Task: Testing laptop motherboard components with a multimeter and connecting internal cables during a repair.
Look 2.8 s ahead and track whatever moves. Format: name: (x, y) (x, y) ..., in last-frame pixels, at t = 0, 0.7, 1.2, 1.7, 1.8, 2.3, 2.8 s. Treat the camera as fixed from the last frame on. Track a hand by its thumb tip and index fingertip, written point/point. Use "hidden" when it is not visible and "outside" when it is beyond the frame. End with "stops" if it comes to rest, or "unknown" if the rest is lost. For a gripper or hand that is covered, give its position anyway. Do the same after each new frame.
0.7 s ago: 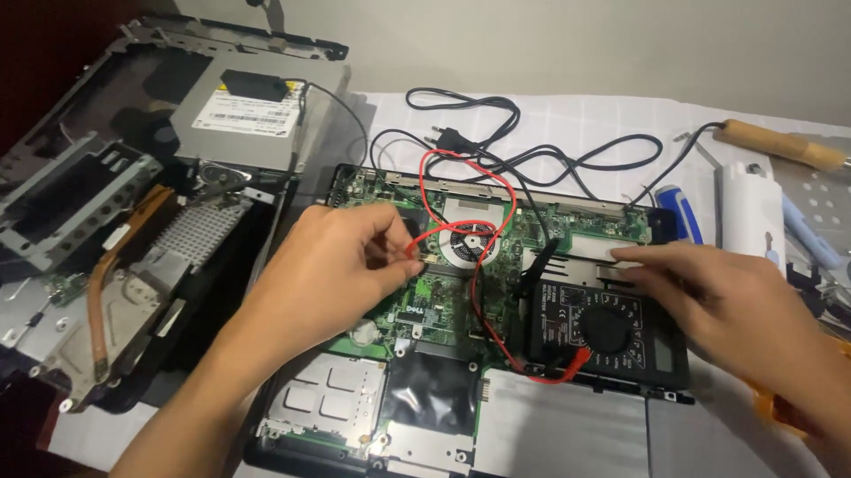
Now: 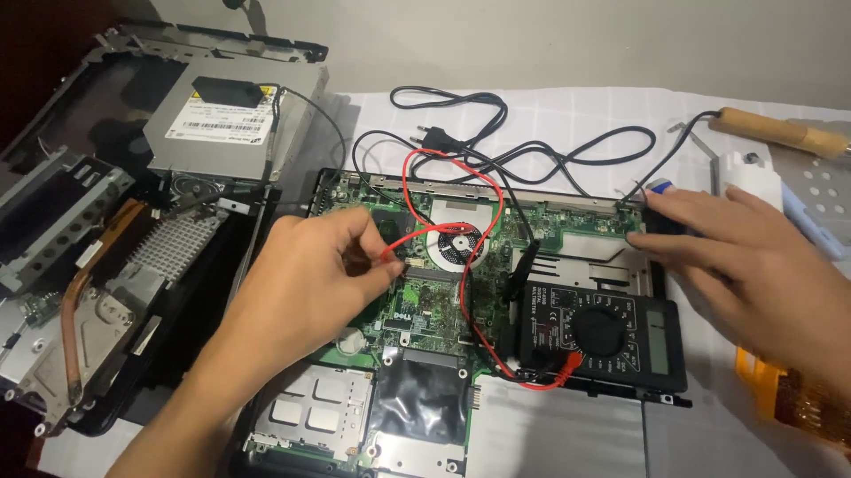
red multimeter test lead with probe: (386, 255) (389, 265) (401, 290) (408, 297) (409, 297) (423, 314) (426, 321)
left hand: (394, 268)/(369, 278) (390, 278)/(361, 284) (411, 302)/(381, 310) (413, 307)/(386, 314) (409, 308)/(387, 314) (426, 329)/(393, 331) (428, 339)/(397, 335)

